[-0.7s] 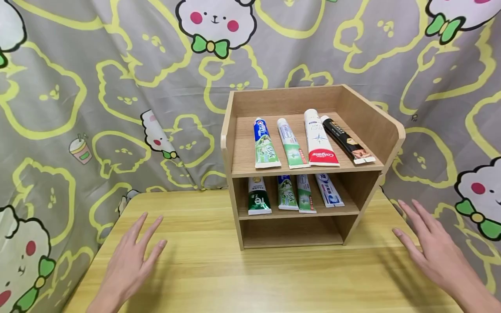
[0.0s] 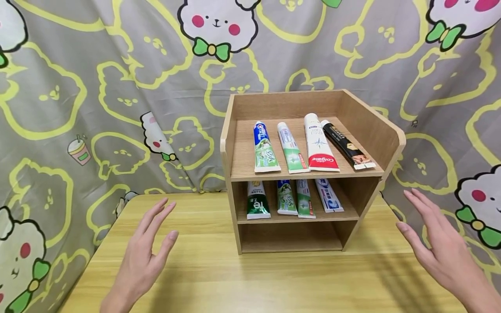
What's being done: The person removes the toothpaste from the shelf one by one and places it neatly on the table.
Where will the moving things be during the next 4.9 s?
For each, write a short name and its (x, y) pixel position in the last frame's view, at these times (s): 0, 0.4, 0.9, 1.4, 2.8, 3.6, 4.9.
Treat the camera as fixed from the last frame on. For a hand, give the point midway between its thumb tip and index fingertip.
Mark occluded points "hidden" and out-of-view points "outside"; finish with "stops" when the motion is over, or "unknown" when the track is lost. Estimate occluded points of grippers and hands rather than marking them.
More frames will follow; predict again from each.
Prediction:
blue and green Crest toothpaste tube: (264, 148) (264, 148) (264, 148) (264, 148) (264, 148) (267, 147) (274, 138)
left hand: (174, 218) (179, 209) (197, 198) (229, 188) (277, 150) (281, 152) (281, 147)
right hand: (406, 208) (405, 199) (403, 185) (402, 166) (395, 125) stops

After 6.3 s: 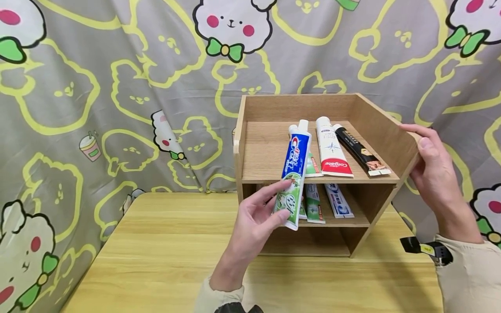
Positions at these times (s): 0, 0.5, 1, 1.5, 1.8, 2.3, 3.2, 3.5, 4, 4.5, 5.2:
blue and green Crest toothpaste tube: (294, 177) (289, 189) (272, 191) (260, 195) (249, 195) (223, 191) (205, 185) (207, 185) (211, 188) (212, 191) (215, 199)
left hand: (290, 201) (292, 215) (275, 220) (262, 224) (250, 224) (224, 218) (206, 203) (208, 200) (211, 200) (213, 201) (215, 206)

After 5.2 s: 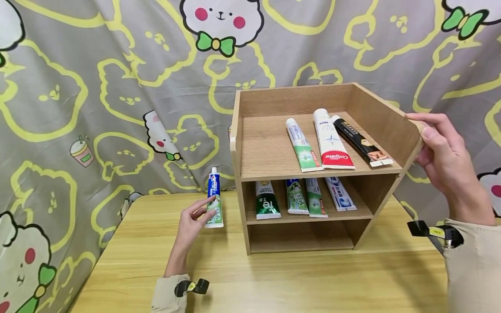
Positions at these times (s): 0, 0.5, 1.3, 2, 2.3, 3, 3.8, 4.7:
blue and green Crest toothpaste tube: (214, 198) (217, 202) (222, 212) (225, 215) (224, 215) (222, 216) (217, 221) (217, 221)
left hand: (215, 205) (217, 210) (222, 218) (225, 221) (224, 222) (221, 222) (215, 213) (213, 203)

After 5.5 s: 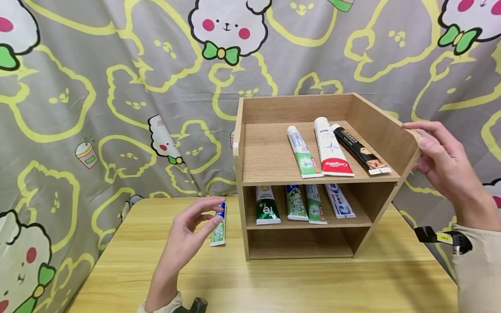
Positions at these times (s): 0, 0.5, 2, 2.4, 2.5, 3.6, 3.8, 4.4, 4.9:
white and green toothpaste tube: (302, 152) (302, 152) (302, 152) (302, 152) (302, 152) (307, 151) (306, 151) (299, 152) (299, 140)
left hand: (221, 213) (238, 219) (300, 170) (307, 153) (309, 152) (319, 158) (317, 157) (304, 155) (301, 149)

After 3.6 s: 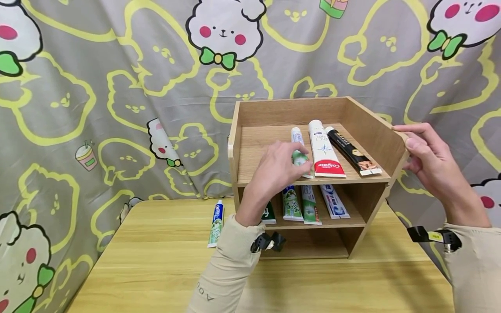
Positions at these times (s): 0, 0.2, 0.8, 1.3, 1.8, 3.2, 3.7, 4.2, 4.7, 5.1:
white and green toothpaste tube: (301, 153) (300, 153) (292, 154) (291, 142) (291, 149) (277, 187) (257, 194) (228, 200) (193, 196) (188, 196)
left hand: (312, 159) (311, 159) (297, 157) (293, 150) (292, 163) (281, 210) (261, 219) (230, 229) (196, 223) (188, 218)

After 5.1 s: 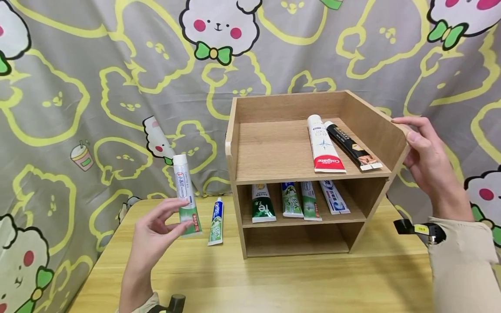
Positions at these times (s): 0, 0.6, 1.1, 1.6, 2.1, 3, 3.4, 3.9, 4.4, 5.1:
white and green toothpaste tube: (186, 195) (186, 195) (188, 196) (188, 199) (187, 203) (193, 211) (195, 214) (197, 218) (198, 221) (199, 222)
left hand: (187, 217) (187, 215) (187, 212) (187, 211) (186, 214) (192, 220) (193, 222) (195, 225) (198, 227) (199, 229)

